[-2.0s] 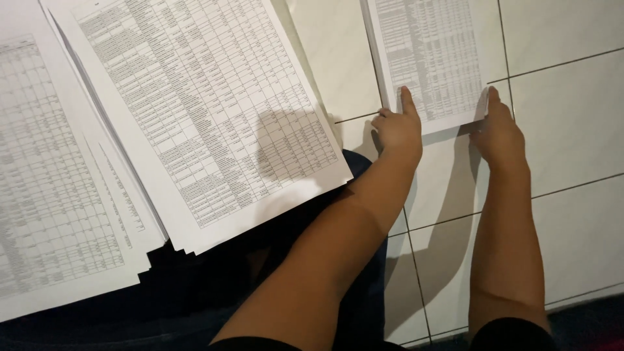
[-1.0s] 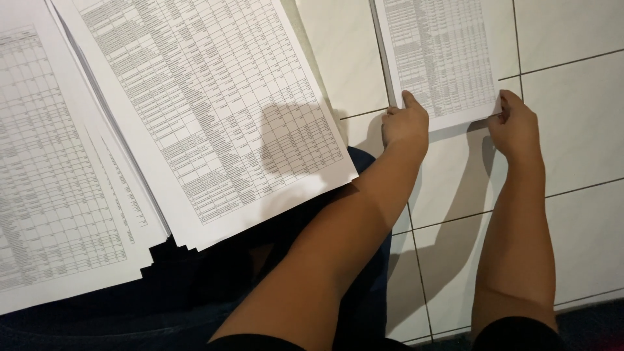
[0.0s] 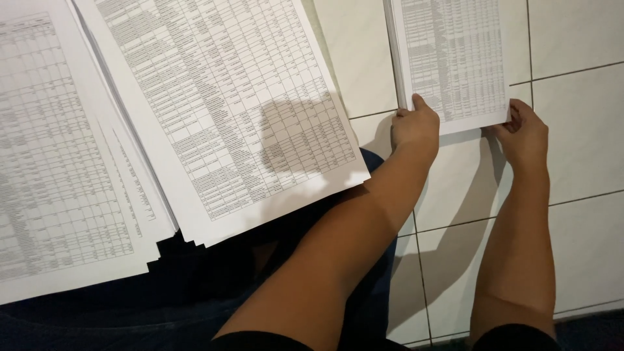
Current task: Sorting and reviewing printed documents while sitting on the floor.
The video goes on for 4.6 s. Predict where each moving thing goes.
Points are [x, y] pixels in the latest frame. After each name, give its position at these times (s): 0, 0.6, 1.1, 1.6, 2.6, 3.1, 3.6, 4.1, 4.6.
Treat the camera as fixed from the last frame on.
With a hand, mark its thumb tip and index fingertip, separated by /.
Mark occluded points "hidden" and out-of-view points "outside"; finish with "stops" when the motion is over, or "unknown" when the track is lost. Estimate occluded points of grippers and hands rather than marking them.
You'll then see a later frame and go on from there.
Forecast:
bunch of collated printed sheets: [226, 99] [226, 99] [226, 99] [206, 89] [10, 133] outside [305, 36] [214, 72] [195, 79]
left hand: [418, 147]/[415, 97] [422, 144]/[429, 114] [235, 232]/[207, 215] [178, 259]/[184, 256] [56, 289]/[32, 264] outside [201, 248]/[171, 236] [214, 241]/[203, 218] [154, 255]/[160, 250]
right hand: [490, 125]/[500, 104] [468, 174]/[478, 162] [397, 247]/[389, 233] [238, 244]/[228, 210] [19, 286]/outside [46, 280]/[4, 250] outside/[219, 333] [235, 214]/[191, 198] [222, 237]/[196, 200]

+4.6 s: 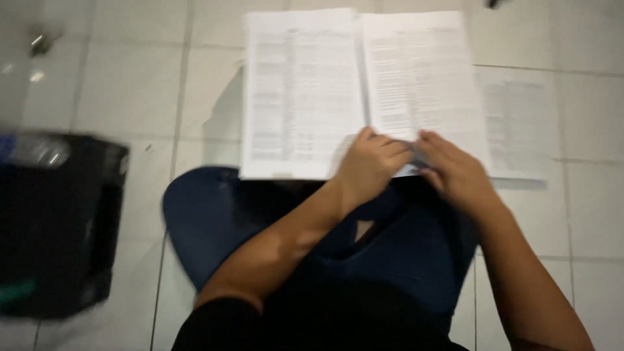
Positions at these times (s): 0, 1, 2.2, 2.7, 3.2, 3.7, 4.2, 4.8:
bunch of collated printed sheets: [421, 86] [300, 87] [298, 93] [295, 94] [296, 93] [374, 54] [434, 66] [422, 85]
left hand: [407, 158]/[407, 158] [269, 184]/[263, 158] [261, 178]/[261, 174] [257, 178]/[256, 177] [257, 174]/[256, 170] [329, 157]/[335, 149] [398, 174]/[387, 168] [370, 156]/[368, 153]
right hand: [420, 170]/[417, 143] [297, 161]/[281, 147] [288, 176]/[279, 152] [281, 189]/[277, 153] [279, 184]/[277, 153] [423, 109]/[424, 108] [454, 141]/[433, 124] [445, 153]/[427, 138]

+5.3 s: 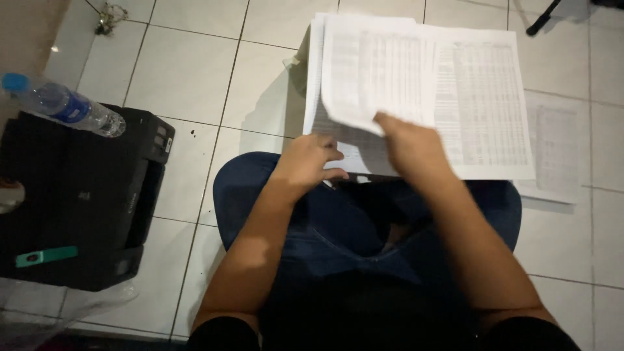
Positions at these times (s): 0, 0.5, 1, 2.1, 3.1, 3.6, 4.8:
bunch of collated printed sheets: [378, 76] [363, 91] [368, 94] [525, 75] [422, 57] [365, 94] [493, 102]
left hand: [348, 175]/[340, 159] [334, 167]/[328, 169] [331, 158]/[328, 160] [458, 184]/[451, 166] [343, 178]/[335, 161] [334, 160]/[331, 158] [454, 175]/[441, 175]
right hand: [391, 131]/[375, 114] [367, 158]/[357, 147] [369, 161]/[361, 150] [530, 144]/[512, 122] [454, 121]/[439, 99] [340, 169]/[351, 145] [492, 170]/[479, 152]

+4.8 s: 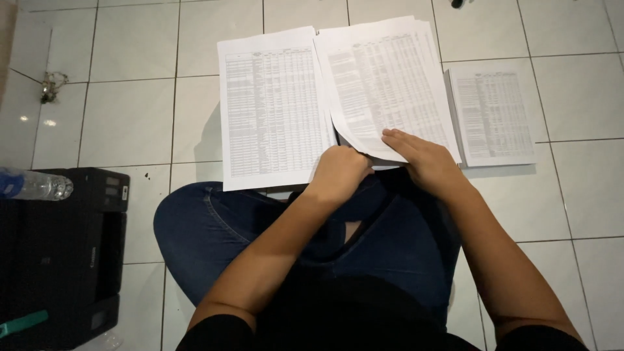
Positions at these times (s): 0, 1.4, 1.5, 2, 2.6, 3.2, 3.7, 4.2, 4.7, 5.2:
bunch of collated printed sheets: [385, 90] [255, 108] [254, 112] [338, 67] [381, 89] [383, 87] [260, 99] [251, 105] stops
left hand: [370, 166]/[359, 170] [252, 181]/[250, 183] [249, 177]/[247, 181] [308, 159]/[312, 151] [365, 158]/[361, 163] [292, 153]/[290, 148] [238, 193]/[237, 176] [227, 194]/[226, 168] [221, 196]/[222, 167] [214, 197]/[209, 161]
right hand: [401, 155]/[386, 140] [275, 168]/[264, 153] [265, 181]/[261, 158] [386, 89]/[392, 104] [405, 146]/[381, 133] [423, 120]/[427, 129] [292, 147]/[275, 134] [280, 166]/[268, 156] [275, 158]/[274, 155] [274, 156]/[279, 154]

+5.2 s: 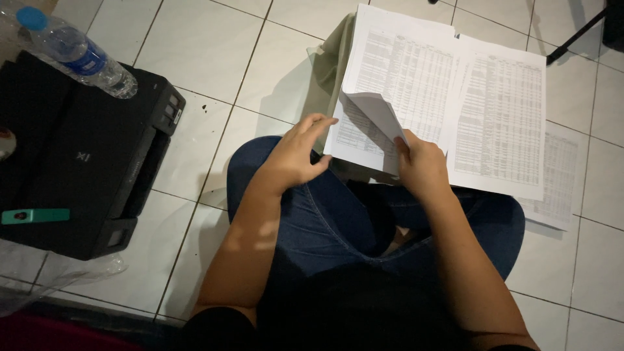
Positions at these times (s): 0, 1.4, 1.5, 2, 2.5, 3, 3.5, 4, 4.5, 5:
bunch of collated printed sheets: [402, 80] [401, 83] [400, 83] [400, 84] [398, 86] [404, 77] [576, 100] [519, 116] [509, 106] [398, 82]
left hand: [328, 159]/[337, 121] [324, 157]/[332, 121] [325, 158]/[332, 121] [328, 158]/[329, 121] [344, 143]/[333, 97] [381, 135]/[347, 89] [502, 184]/[491, 167] [470, 178]/[469, 176] [408, 145]/[405, 137] [357, 157]/[353, 155]
right hand: [399, 141]/[397, 139] [397, 142]/[398, 145] [397, 143]/[397, 146] [399, 142]/[397, 145] [391, 153]/[388, 138] [413, 137]/[407, 131] [587, 157]/[579, 135] [512, 182]/[500, 162] [533, 169]/[521, 170] [390, 146]/[375, 133]

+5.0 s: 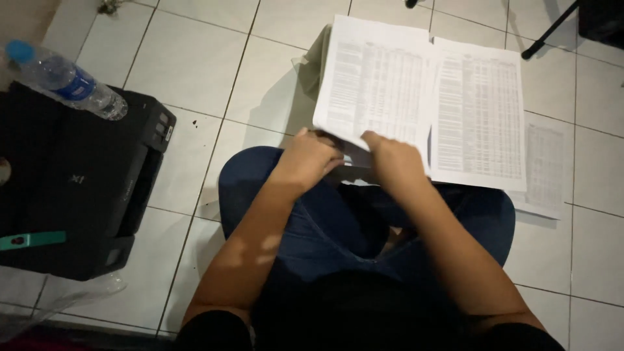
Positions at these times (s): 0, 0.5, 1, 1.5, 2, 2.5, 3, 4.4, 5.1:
bunch of collated printed sheets: [375, 88] [396, 85] [541, 90] [495, 112] [494, 113] [403, 57] [384, 85] [492, 110] [491, 79]
left hand: [342, 163]/[339, 161] [379, 144]/[377, 142] [470, 184]/[467, 164] [449, 182]/[440, 174] [477, 163]/[475, 163] [358, 171]/[355, 144] [352, 158]/[350, 157] [448, 171]/[446, 175] [349, 162]/[345, 139]
right hand: [373, 150]/[359, 138] [425, 122]/[430, 130] [562, 139]/[560, 122] [494, 174]/[484, 161] [483, 172]/[483, 159] [432, 119]/[421, 101] [382, 157]/[378, 137] [489, 175]/[479, 157] [509, 125]/[504, 123]

